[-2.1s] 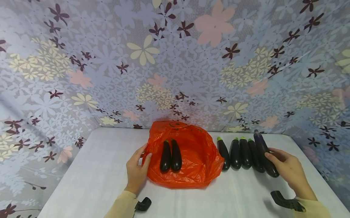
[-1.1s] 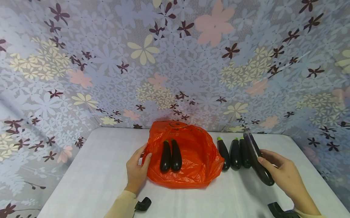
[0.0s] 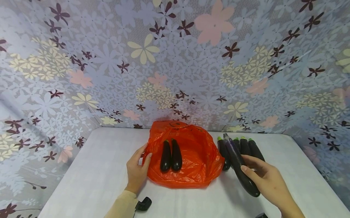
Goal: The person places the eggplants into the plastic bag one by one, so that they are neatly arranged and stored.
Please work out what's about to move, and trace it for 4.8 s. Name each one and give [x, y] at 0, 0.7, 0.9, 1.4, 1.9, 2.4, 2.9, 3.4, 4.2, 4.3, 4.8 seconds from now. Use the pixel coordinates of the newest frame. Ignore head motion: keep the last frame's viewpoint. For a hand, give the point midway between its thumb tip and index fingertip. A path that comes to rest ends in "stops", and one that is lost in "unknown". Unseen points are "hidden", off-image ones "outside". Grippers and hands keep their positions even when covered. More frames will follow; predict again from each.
long purple eggplant with dark stem: [239, 167] [223, 169] [219, 169] [207, 166] [197, 164] [191, 160] [188, 156] [187, 153] stops
right hand: [243, 158] [227, 161] [223, 161] [212, 160] [202, 158] [196, 154] [194, 150] [192, 148] [191, 150] stops

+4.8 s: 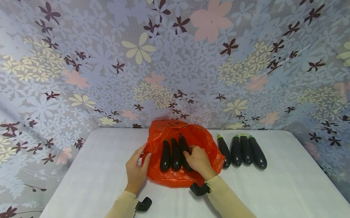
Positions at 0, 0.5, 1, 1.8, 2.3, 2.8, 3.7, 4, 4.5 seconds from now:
right hand: [190, 150] [190, 149] [189, 147] [196, 150] [215, 147] [231, 139] [256, 136] [262, 138] [268, 140]

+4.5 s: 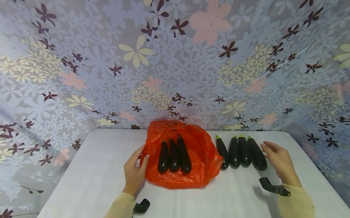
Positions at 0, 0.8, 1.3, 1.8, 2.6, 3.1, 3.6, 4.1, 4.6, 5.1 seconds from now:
dark eggplant with green stem: [257, 154] [257, 154] [256, 154] [256, 155] [258, 153] [256, 151] [251, 151] [247, 152] [242, 154] [236, 156]
right hand: [266, 142] [265, 147] [264, 149] [263, 149] [267, 148] [264, 145] [259, 145] [254, 147] [250, 149] [243, 151]

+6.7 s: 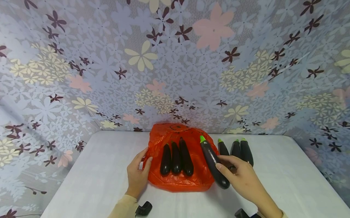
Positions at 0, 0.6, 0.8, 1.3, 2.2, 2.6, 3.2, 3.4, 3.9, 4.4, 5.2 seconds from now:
dark eggplant with green stem: [214, 163] [206, 161] [203, 160] [199, 157] [194, 153] [194, 152] [194, 152] [194, 153] [194, 154] [193, 152] [196, 157]
right hand: [219, 159] [211, 157] [209, 156] [204, 153] [198, 152] [200, 153] [199, 153] [200, 154] [200, 155] [196, 151] [205, 152]

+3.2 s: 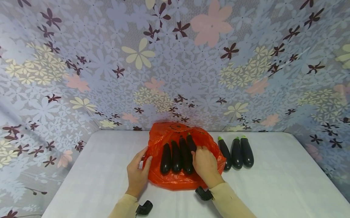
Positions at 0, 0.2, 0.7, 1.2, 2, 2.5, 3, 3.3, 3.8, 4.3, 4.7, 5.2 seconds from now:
right hand: [199, 152] [200, 152] [200, 153] [196, 149] [205, 150] [216, 147] [231, 144] [238, 143] [248, 141] [254, 143] [256, 146] [257, 150]

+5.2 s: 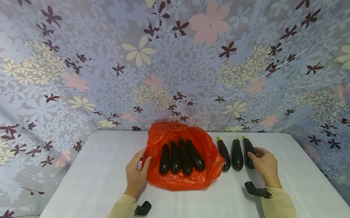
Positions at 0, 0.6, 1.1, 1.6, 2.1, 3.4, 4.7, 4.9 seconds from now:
dark eggplant with green stem: [249, 153] [249, 153] [249, 153] [249, 152] [250, 149] [237, 148] [215, 161] [211, 163]
right hand: [256, 150] [257, 150] [257, 150] [258, 149] [259, 146] [249, 142] [231, 155] [225, 158]

